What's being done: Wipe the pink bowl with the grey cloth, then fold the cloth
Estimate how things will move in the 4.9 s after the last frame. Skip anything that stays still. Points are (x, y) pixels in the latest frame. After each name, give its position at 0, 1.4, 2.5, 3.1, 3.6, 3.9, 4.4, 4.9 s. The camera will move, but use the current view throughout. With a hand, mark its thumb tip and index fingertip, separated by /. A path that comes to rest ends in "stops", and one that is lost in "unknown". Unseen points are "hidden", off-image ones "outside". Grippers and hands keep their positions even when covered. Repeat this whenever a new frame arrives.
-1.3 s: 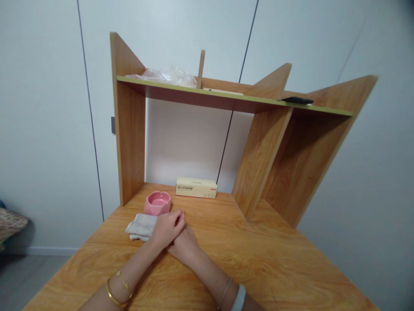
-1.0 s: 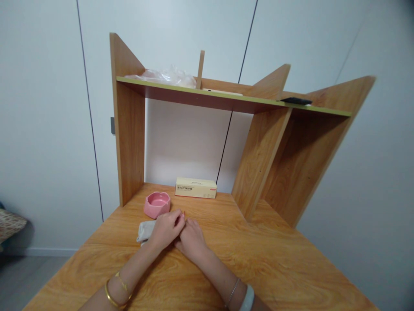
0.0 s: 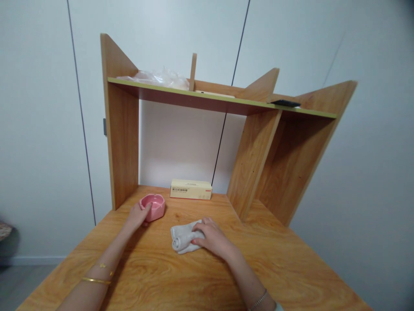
pink bowl: hidden (178, 215) (189, 217) (190, 220) (187, 213) (188, 220) (190, 225) (187, 216)
grey cloth: (187, 237) (207, 225) (223, 233) (218, 222) (211, 224) (218, 219) (214, 211) (202, 224)
right hand: (194, 241)/(192, 233) (196, 222)/(190, 212) (198, 220)/(207, 207) (200, 221)/(203, 207) (196, 219)/(197, 213) (200, 220)/(207, 203) (201, 223)/(204, 201) (199, 220)/(197, 210)

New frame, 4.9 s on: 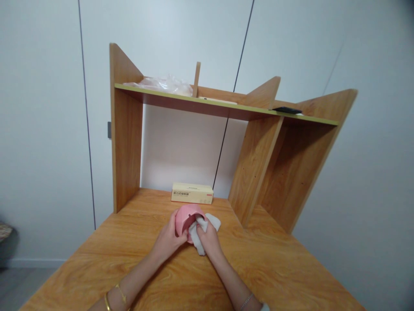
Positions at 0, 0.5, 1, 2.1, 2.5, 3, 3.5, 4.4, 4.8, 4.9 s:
pink bowl: (189, 221) (190, 224) (190, 230) (190, 228) (191, 230) (189, 223) (190, 229) (189, 227) (190, 230) (191, 231)
grey cloth: (203, 230) (208, 226) (208, 221) (206, 226) (207, 218) (200, 234) (204, 227) (202, 229) (205, 227) (205, 227)
left hand: (186, 231)/(181, 210) (187, 237)/(186, 213) (188, 234)/(187, 212) (188, 237)/(186, 214) (190, 236)/(188, 213) (188, 233)/(183, 211) (187, 236)/(184, 214) stops
right hand: (200, 225)/(198, 215) (196, 228)/(206, 213) (200, 228)/(203, 210) (197, 228)/(207, 211) (200, 227)/(204, 206) (200, 226)/(205, 212) (200, 227)/(207, 211) (202, 227)/(209, 209) stops

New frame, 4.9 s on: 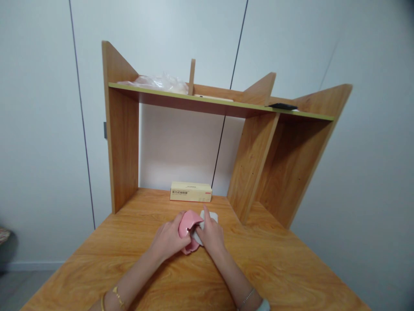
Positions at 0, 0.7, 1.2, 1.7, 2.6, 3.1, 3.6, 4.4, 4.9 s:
pink bowl: (190, 229) (189, 225) (190, 225) (186, 223) (180, 220) (220, 221) (228, 223) stops
grey cloth: (204, 225) (201, 229) (206, 225) (208, 221) (179, 279) (179, 279) (179, 279) (193, 272) (207, 272)
right hand: (200, 226)/(205, 205) (202, 224)/(207, 208) (203, 223)/(208, 206) (210, 207)/(209, 202) (187, 220)/(190, 213) (231, 219)/(227, 226) (238, 218)/(239, 228) (226, 257)/(229, 256) (251, 270)/(252, 272)

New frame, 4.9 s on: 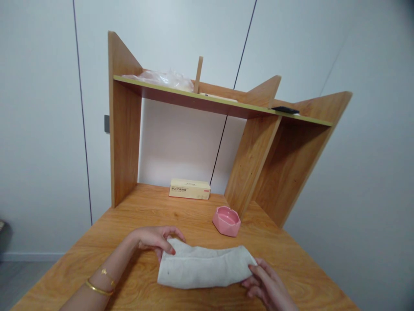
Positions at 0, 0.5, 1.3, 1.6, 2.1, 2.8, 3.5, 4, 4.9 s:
grey cloth: (205, 266) (206, 268) (217, 270) (216, 267) (194, 257) (185, 261) (188, 260) (189, 260) (192, 264)
left hand: (173, 259)/(183, 244) (178, 272)/(175, 261) (204, 267)/(217, 270) (201, 271)/(218, 267) (175, 223)/(177, 226) (176, 239)/(172, 250) (182, 245)/(186, 251) (181, 249)/(187, 254) (180, 263)/(190, 253)
right hand: (247, 265)/(247, 267) (247, 266)/(252, 264) (250, 273)/(257, 268) (236, 245)/(243, 239) (167, 262)/(168, 246) (202, 261)/(204, 249) (207, 279)/(203, 269) (210, 275)/(207, 262) (209, 269)/(205, 264)

